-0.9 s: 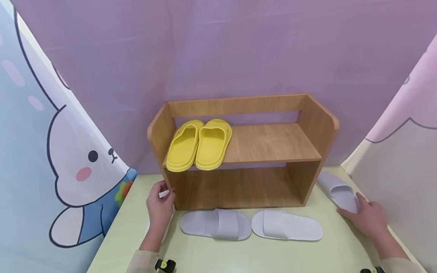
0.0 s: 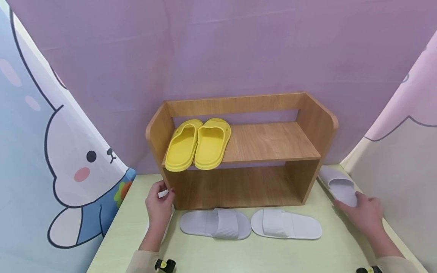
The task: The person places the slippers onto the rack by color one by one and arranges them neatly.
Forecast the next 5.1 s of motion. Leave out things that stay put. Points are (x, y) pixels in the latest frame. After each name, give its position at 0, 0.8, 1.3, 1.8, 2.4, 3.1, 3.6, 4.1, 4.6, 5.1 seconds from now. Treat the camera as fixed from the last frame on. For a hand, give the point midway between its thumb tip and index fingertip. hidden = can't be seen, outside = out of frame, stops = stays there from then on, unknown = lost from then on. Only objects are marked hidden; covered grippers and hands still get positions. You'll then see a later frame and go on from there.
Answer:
lavender-grey slipper: (339, 187) (345, 169) (348, 160) (351, 151) (356, 142) (365, 134) (361, 133) (336, 135) (313, 135) (295, 138)
right hand: (347, 197) (348, 184) (349, 175) (350, 167) (357, 160) (364, 155) (361, 155) (341, 157) (320, 157) (305, 152)

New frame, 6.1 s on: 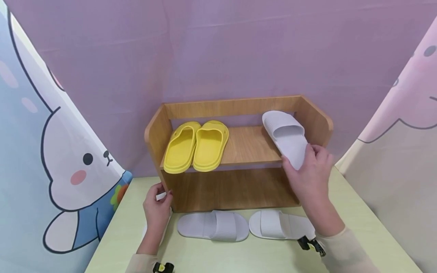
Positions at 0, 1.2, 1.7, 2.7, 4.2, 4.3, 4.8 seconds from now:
right hand: (295, 152) (290, 149) (289, 149) (292, 152) (320, 168) (318, 169) (314, 172)

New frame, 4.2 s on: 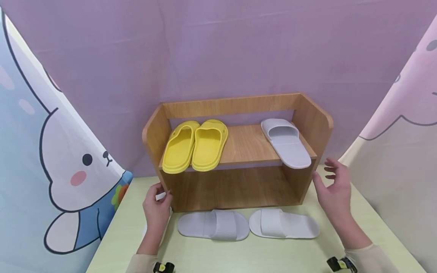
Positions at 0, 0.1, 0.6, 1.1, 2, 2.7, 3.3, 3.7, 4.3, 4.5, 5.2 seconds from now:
left hand: (167, 188) (167, 188) (166, 188) (166, 188) (166, 188) (164, 192) (192, 214) (198, 221) (199, 225) (199, 226) (196, 229)
right hand: (320, 167) (319, 168) (314, 171) (310, 176) stops

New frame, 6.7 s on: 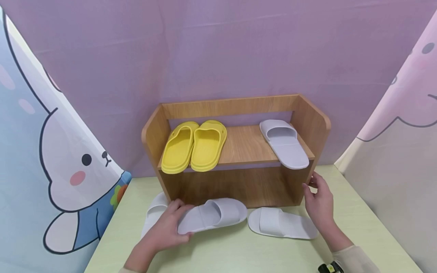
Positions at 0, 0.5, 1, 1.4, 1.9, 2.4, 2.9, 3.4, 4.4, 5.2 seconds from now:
lavender-grey slipper: (212, 216) (219, 213) (227, 205) (229, 200) (233, 192) (233, 182) (233, 173) (236, 170) (239, 170) (245, 159)
left hand: (191, 222) (198, 219) (204, 214) (206, 210) (210, 207) (211, 198) (215, 189) (221, 185) (228, 188) (239, 177)

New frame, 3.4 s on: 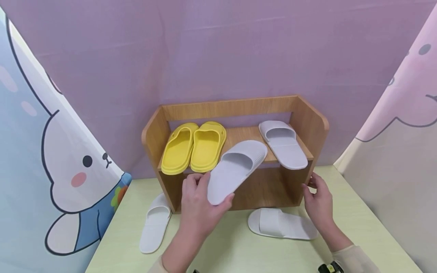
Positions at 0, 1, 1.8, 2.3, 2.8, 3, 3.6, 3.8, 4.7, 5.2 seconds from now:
lavender-grey slipper: (236, 171) (238, 170) (243, 159) (246, 156) (249, 151) (249, 149) stops
left hand: (221, 185) (228, 189) (239, 177) (244, 176) (246, 171) (247, 170) (249, 167) (249, 166) (247, 166) (240, 178)

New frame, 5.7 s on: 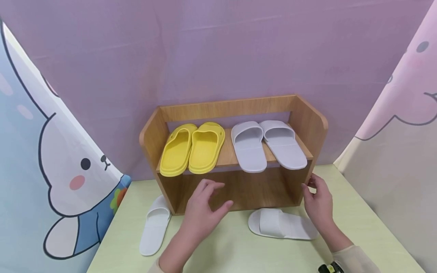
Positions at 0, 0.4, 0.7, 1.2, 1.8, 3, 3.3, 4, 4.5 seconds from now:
white slipper: (155, 226) (155, 226) (155, 226) (155, 226) (155, 226) (156, 225) (157, 224) (156, 222) (153, 217)
left hand: (227, 195) (212, 201) (190, 203) (170, 207) (162, 212) (154, 225) (154, 227) (153, 226) (147, 221)

